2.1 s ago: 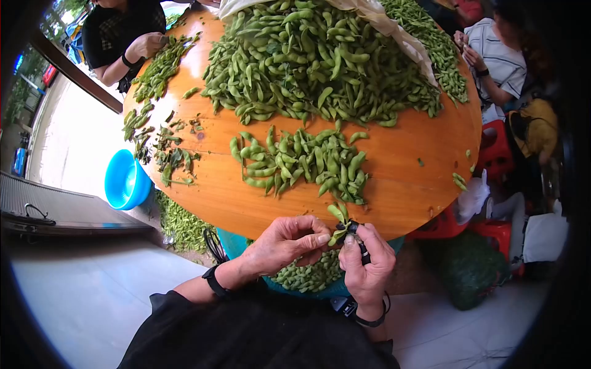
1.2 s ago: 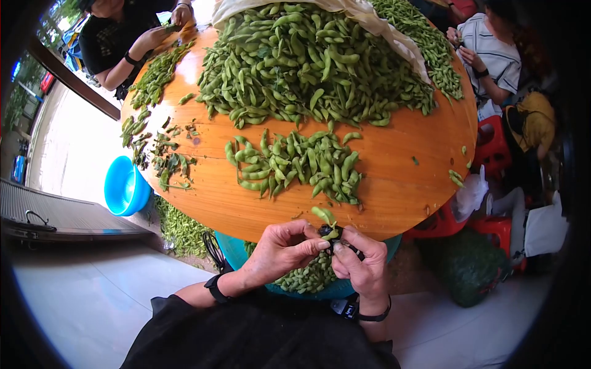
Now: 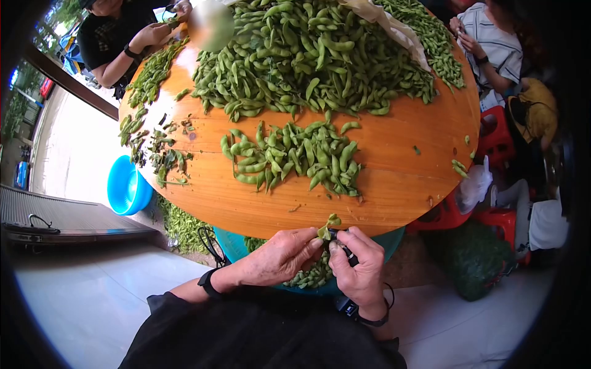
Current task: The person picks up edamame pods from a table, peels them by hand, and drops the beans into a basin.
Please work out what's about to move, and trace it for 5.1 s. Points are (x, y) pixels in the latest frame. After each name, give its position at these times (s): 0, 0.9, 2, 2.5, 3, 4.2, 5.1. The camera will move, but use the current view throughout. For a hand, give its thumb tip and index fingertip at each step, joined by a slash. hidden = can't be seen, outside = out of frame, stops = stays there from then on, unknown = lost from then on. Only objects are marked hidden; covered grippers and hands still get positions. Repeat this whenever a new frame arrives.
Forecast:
small black pod-shelling tool: (343, 244) (360, 255) (348, 244) (341, 242) (348, 247) (331, 248) (353, 248)
green edamame pod cluster: (328, 228) (338, 245) (336, 224) (339, 240) (330, 229) (314, 233) (327, 238)
left hand: (323, 244)/(315, 252) (310, 261)/(318, 246) (322, 250)/(324, 242) (321, 253)/(316, 248) (327, 249)/(322, 252) (319, 251)/(326, 246) (318, 254)/(323, 242)
right hand: (332, 248)/(332, 240) (354, 259)/(356, 250) (343, 249)/(335, 242) (344, 248)/(336, 240) (336, 248)/(334, 241) (327, 252)/(328, 241) (343, 252)/(343, 246)

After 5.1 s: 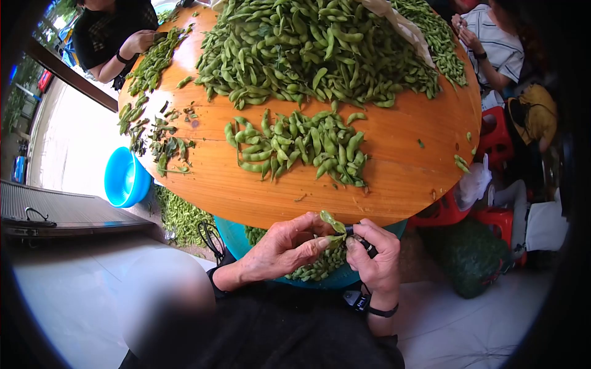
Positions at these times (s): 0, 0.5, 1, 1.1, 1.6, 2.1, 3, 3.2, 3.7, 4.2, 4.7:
small black pod-shelling tool: (360, 239) (364, 240) (352, 238) (353, 238) (349, 239) (340, 246) (425, 255) (396, 245) (344, 208) (345, 212) (352, 223)
green edamame pod: hidden hidden hidden hidden hidden hidden hidden hidden (333, 200) (333, 208) (338, 225)
left hand: (325, 244)/(330, 232) (327, 235)/(325, 231) (330, 236)/(327, 236) (330, 238)/(328, 237) (328, 241)/(324, 247) (311, 249)/(320, 229) (321, 182)/(324, 161) (309, 179)/(313, 164) (319, 211)/(315, 211) (315, 220)/(313, 214) (328, 230)/(330, 209)
right hand: (349, 242)/(349, 236) (355, 245)/(356, 237) (342, 247)/(340, 235) (342, 245)/(340, 233) (343, 245)/(337, 238) (336, 248)/(336, 236) (420, 259)/(421, 249) (390, 245)/(390, 236) (342, 213)/(331, 206) (342, 221)/(333, 210) (344, 233)/(336, 223)

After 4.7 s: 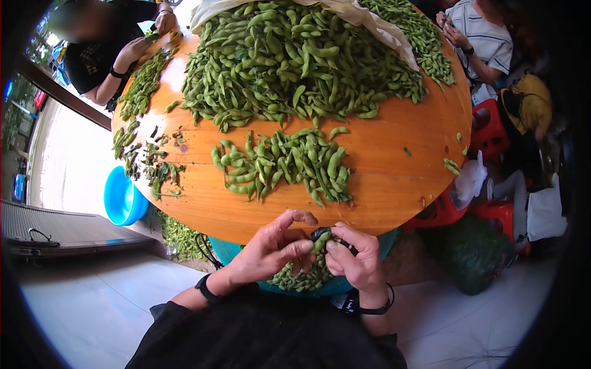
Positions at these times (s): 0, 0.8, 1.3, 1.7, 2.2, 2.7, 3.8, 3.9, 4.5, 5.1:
small black pod-shelling tool: (335, 239) (337, 255) (333, 241) (330, 235) (333, 234) (342, 234) (388, 255) (367, 251) (335, 226) (342, 229)
green edamame pod: (321, 242) (320, 252) (322, 239) (313, 231) (316, 234) (324, 233) hidden hidden hidden hidden
left hand: (311, 247)/(313, 226) (325, 252)/(317, 245) (312, 236)/(325, 227) (313, 241)/(328, 229) (311, 235)/(325, 222) (309, 232)/(325, 232) (300, 207)/(318, 192) (306, 208)/(312, 194) (312, 233)/(313, 222) (323, 235)/(319, 228)
right hand: (328, 249)/(319, 239) (329, 261)/(327, 252) (330, 246)/(331, 233) (327, 247)/(328, 234) (327, 243)/(330, 232) (332, 243)/(332, 235) (382, 258)/(381, 249) (362, 256)/(361, 250) (330, 233)/(324, 221) (339, 238)/(331, 227)

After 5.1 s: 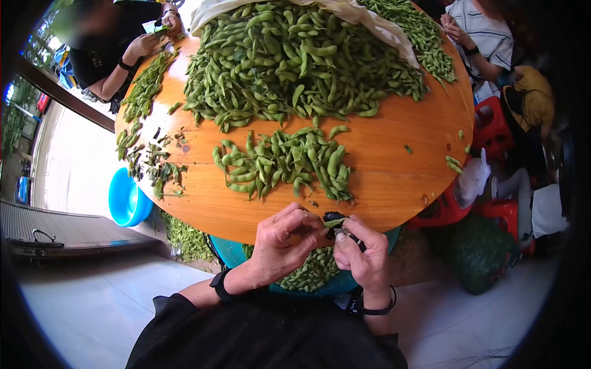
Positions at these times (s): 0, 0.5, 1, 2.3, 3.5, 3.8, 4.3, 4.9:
small black pod-shelling tool: (342, 228) (342, 232) (342, 239) (416, 249) (333, 225) (330, 233) (415, 263) (362, 227)
green edamame pod: (332, 223) (337, 240) (328, 232) hidden hidden hidden hidden hidden
green edamame pod: hidden hidden hidden hidden (322, 227) (319, 231) (400, 266) hidden
green edamame pod: hidden hidden hidden hidden (314, 193) (314, 193) (314, 193) (325, 203)
left hand: (323, 234)/(319, 227) (324, 241)/(324, 227) (325, 239)/(323, 225) (295, 193)/(292, 185) (317, 228)/(311, 231) (317, 238)/(311, 234) (316, 268)/(331, 255) (317, 209)/(319, 205)
right hand: (339, 236)/(332, 226) (349, 245)/(343, 226) (333, 242)/(333, 235) (411, 255)/(410, 242) (329, 234)/(325, 225) (326, 239)/(326, 228) (413, 271)/(411, 258) (357, 237)/(355, 224)

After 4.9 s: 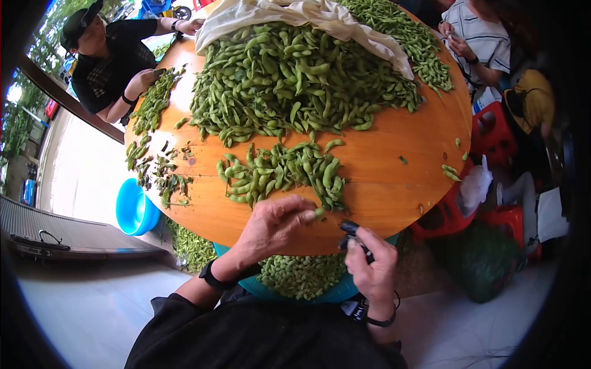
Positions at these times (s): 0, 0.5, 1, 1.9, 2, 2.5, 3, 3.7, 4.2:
small black pod-shelling tool: (355, 235) (324, 231) (325, 245) (358, 250) (387, 270) (414, 265) (359, 261) (296, 230) (308, 235)
green edamame pod: (319, 212) (311, 230) (310, 245) (341, 251) (371, 269) hidden hidden hidden hidden
left hand: (312, 218)/(313, 215) (305, 231)/(300, 228) (316, 252)/(300, 246) (305, 276)/(322, 259) (297, 284)/(315, 270) (325, 255)/(329, 219) (311, 228)/(325, 210) (298, 206)/(318, 187) (349, 208)/(362, 199)
right hand: (350, 244)/(348, 232) (319, 241)/(312, 230) (322, 249)/(321, 238) (353, 256)/(354, 248) (383, 275)/(381, 265) (413, 268)/(412, 256) (358, 266)/(357, 256) (286, 223)/(282, 219) (300, 229)/(299, 226)

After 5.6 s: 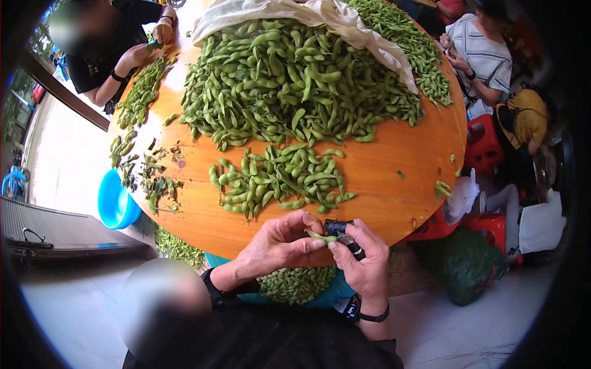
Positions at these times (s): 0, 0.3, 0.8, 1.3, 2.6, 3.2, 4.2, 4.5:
small black pod-shelling tool: (344, 236) (349, 235) (340, 242) (338, 240) (331, 249) (320, 258) (335, 251) (333, 252)
green edamame pod: (322, 237) (319, 236) (325, 245) (326, 240) (322, 257) (311, 262) (320, 258) (322, 262)
left hand: (320, 242)/(321, 237) (318, 244)/(324, 239) (321, 255)/(322, 256) (322, 246)/(320, 240) (313, 256)/(311, 269) (308, 265)/(302, 259) (315, 264)/(307, 272) (313, 265)/(303, 268)
right hand: (331, 242)/(335, 229) (339, 243)/(339, 226) (332, 249)/(332, 239) (335, 253)/(328, 236) (329, 258)/(323, 253) (318, 264)/(318, 253) (321, 262)/(329, 244) (320, 267)/(328, 241)

